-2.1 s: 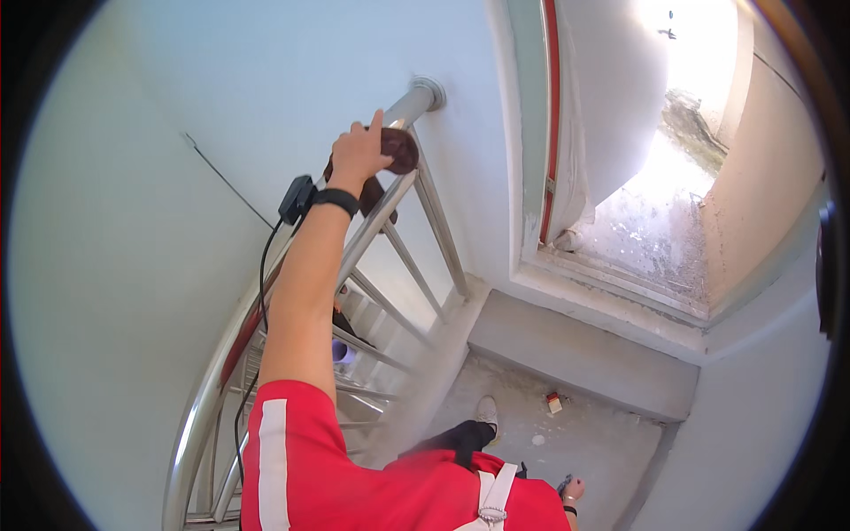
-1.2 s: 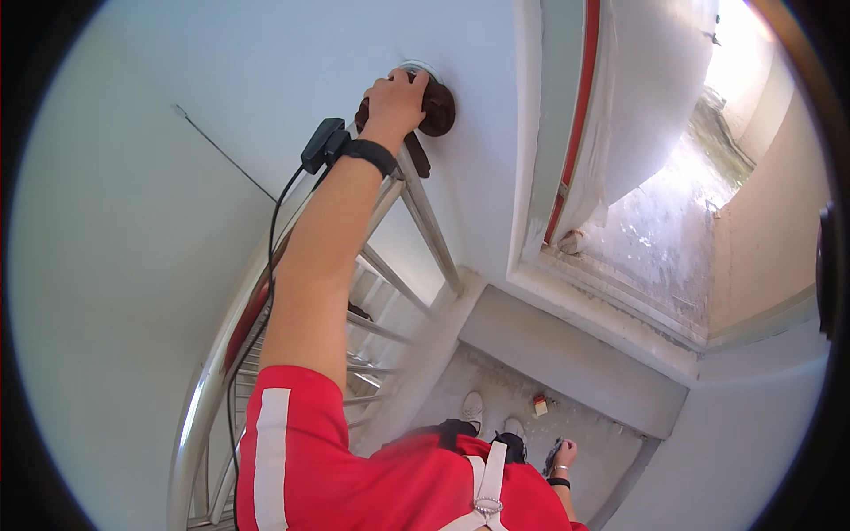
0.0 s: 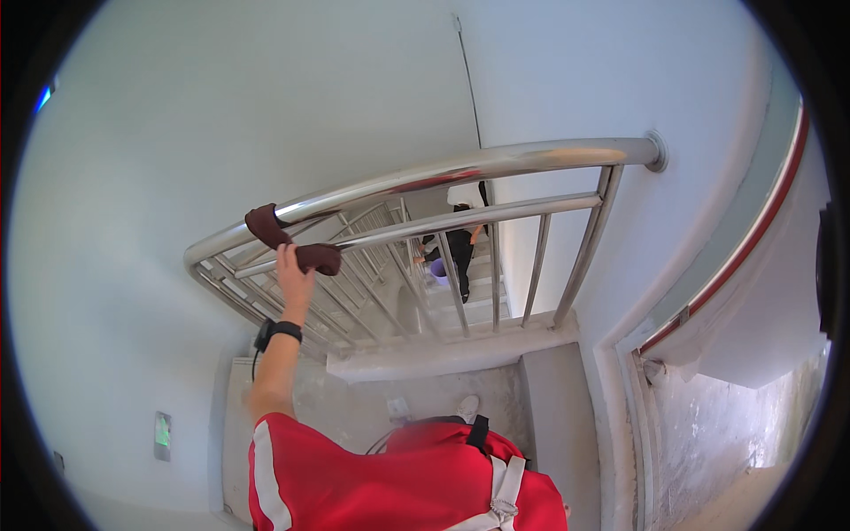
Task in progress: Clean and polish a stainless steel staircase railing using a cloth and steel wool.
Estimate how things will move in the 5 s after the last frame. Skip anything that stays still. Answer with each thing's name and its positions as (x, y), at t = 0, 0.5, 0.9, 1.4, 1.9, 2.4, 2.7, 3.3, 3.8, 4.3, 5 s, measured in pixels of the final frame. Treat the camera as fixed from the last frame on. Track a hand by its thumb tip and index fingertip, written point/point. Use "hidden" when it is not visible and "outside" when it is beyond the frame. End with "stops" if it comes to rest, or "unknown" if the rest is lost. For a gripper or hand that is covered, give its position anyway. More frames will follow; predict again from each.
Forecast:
brown cloth: (286, 240) (402, 236) (536, 209) (561, 208) (369, 246) (324, 259) (321, 258) (260, 272) (251, 339) (192, 380) (178, 241)
steel wool pad: (554, 489) (555, 486) (546, 489) (554, 483) (562, 477) (562, 472) (561, 468) (534, 477) (510, 484) (449, 438) (252, 360)
left hand: (309, 267)/(294, 244) (415, 250)/(417, 214) (560, 225)/(561, 194) (578, 214)/(583, 193) (383, 261)/(385, 227) (339, 270)/(333, 240) (328, 272)/(322, 241) (263, 288)/(257, 261) (243, 342)/(237, 333) (185, 376)/(181, 372) (175, 242)/(173, 233)

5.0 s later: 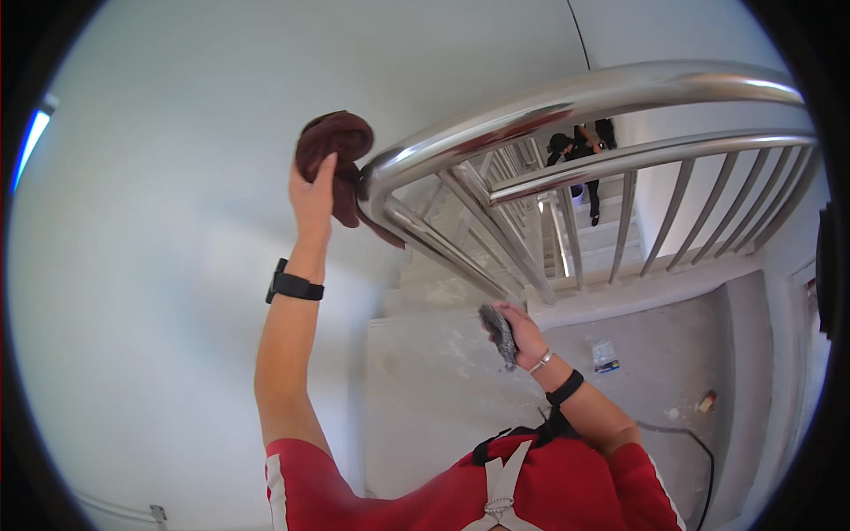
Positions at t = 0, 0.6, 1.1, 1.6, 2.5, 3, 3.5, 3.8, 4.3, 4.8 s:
brown cloth: (337, 153) (373, 136) (366, 133) (369, 133) (363, 132) (360, 132) (358, 134) (359, 131) (351, 130) (376, 182)
steel wool pad: (498, 333) (399, 210) (406, 227) (395, 221) (432, 252) (464, 277) (440, 266) (458, 270) (477, 287) (487, 297)
left hand: (332, 154)/(318, 144) (369, 143)/(371, 137) (363, 143)/(367, 133) (362, 144)/(368, 133) (358, 140)/(361, 133) (354, 143)/(359, 135) (352, 142)/(358, 135) (354, 144)/(361, 136) (349, 142)/(357, 136) (327, 147)/(336, 140)
right hand: (504, 306)/(494, 305) (409, 191)/(409, 187) (414, 216)/(418, 208) (410, 201)/(409, 190) (442, 240)/(441, 235) (476, 261)/(475, 258) (455, 257)/(455, 250) (470, 258)/(472, 251) (490, 274)/(492, 271) (496, 281)/(495, 279)

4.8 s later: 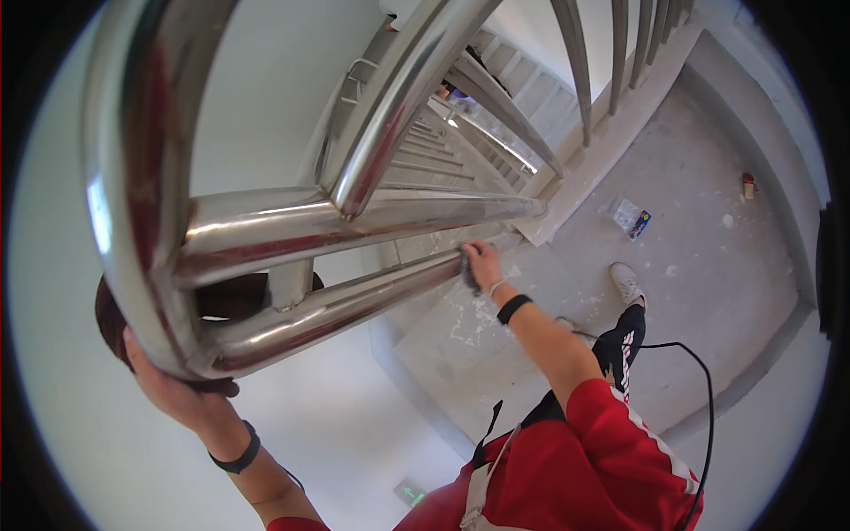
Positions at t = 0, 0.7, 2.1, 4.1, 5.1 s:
brown cloth: (219, 303) (125, 346) (113, 359) (143, 297) (143, 294)
steel wool pad: (470, 269) (464, 270) hidden hidden (321, 276)
left hand: (131, 336)/(140, 308) (147, 341)/(144, 318) (150, 353)/(132, 328) (144, 333)/(150, 303) (144, 320)/(149, 289)
right hand: (465, 245)/(463, 245) (459, 248)/(456, 247) (385, 245)/(380, 237) (293, 228)/(287, 222) (305, 288)/(303, 283)

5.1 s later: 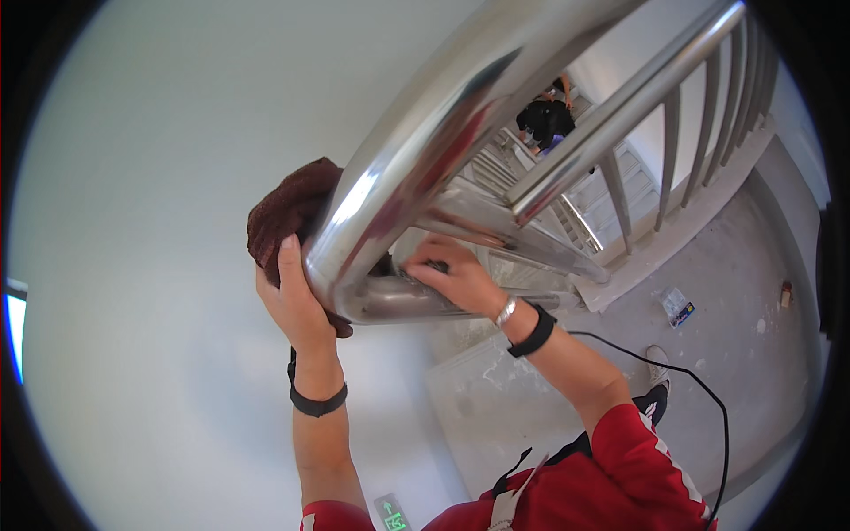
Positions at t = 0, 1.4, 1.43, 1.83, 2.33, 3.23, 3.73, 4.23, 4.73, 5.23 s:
brown cloth: (290, 216) (289, 220) (287, 222) (295, 214) (296, 219) (365, 301) (485, 357) (463, 333) (390, 343) (422, 273)
steel wool pad: (436, 267) hidden hidden (440, 251) (420, 250) (530, 360) (567, 391) (629, 390) (596, 300) (560, 259)
left hand: (285, 238)/(292, 215) (285, 246)/(291, 228) (283, 247)/(289, 231) (290, 240)/(295, 222) (290, 243)/(298, 225) (373, 301)/(368, 271) (479, 353)/(483, 346) (455, 339)/(450, 329) (374, 347)/(358, 336) (339, 310)/(343, 284)
right hand: (419, 271)/(416, 268) (432, 232)/(421, 218) (431, 233)/(418, 217) (432, 229)/(422, 217) (415, 254)/(414, 244) (542, 342)/(545, 337) (577, 370)/(576, 366) (643, 369)/(639, 369) (607, 267)/(605, 265) (569, 250)/(568, 243)

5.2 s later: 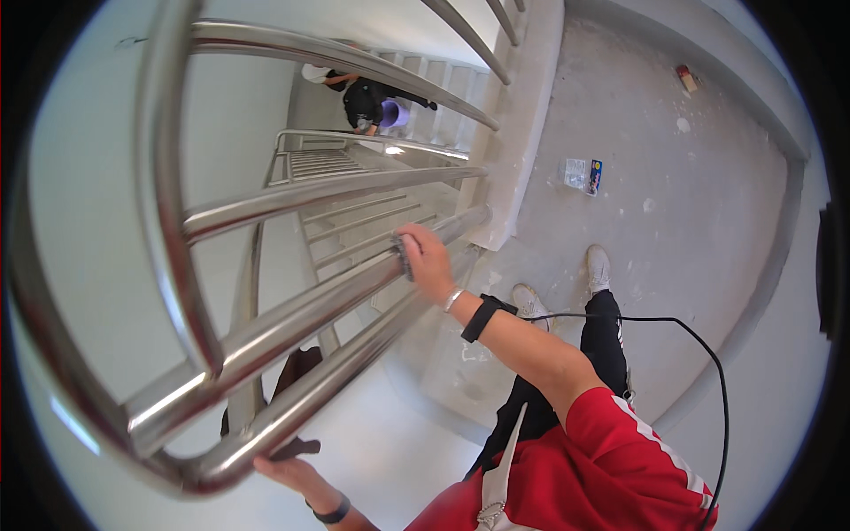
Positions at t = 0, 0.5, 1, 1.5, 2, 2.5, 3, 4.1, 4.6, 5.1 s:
brown cloth: (295, 374) (270, 410) (296, 386) hidden hidden hidden hidden hidden (319, 431) (316, 432)
steel wool pad: (404, 258) (465, 227) (471, 224) (465, 222) (460, 236) (427, 254) (461, 233) (401, 255) (404, 254) (344, 286)
left hand: (251, 461)/(251, 429) (244, 459)/(226, 427) (242, 442)/(221, 417) (242, 443)/(219, 423) (249, 440)/(224, 427) (266, 440)/(228, 439) (248, 483)/(235, 443) (257, 483)/(238, 439) (261, 480)/(242, 436) (261, 482)/(243, 434)
right hand: (405, 241)/(401, 234) (468, 212)/(465, 210) (473, 212)/(469, 209) (457, 209)/(458, 210) (445, 222)/(444, 224) (412, 238)/(413, 247) (460, 224)/(452, 221) (406, 257)/(396, 245) (404, 256)/(396, 249) (353, 289)/(342, 272)

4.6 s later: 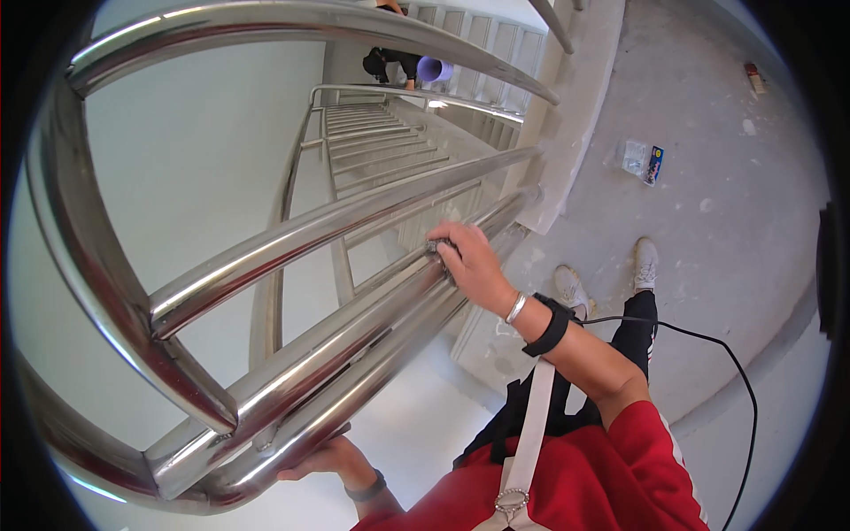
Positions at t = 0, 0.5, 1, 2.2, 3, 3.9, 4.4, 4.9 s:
brown cloth: (340, 429) (337, 431) (319, 388) (317, 386) (340, 432) (322, 381) (361, 415) (277, 484)
steel wool pad: (441, 250) (369, 298) (413, 300) (416, 264) (406, 272) (435, 276) (567, 277) (680, 281)
left hand: (280, 482)/(263, 429) (281, 484)/(264, 428) (281, 484)/(265, 429) (282, 482)/(263, 428) (283, 481)/(265, 426) (283, 475)/(269, 419) (311, 438)/(330, 410) (302, 523)/(269, 478)
right hand: (441, 253)/(432, 243) (379, 301)/(367, 282) (338, 340)/(313, 315) (416, 254)/(406, 247) (354, 294)/(340, 286) (434, 278)/(424, 258) (565, 267)/(571, 241) (685, 263)/(691, 240)

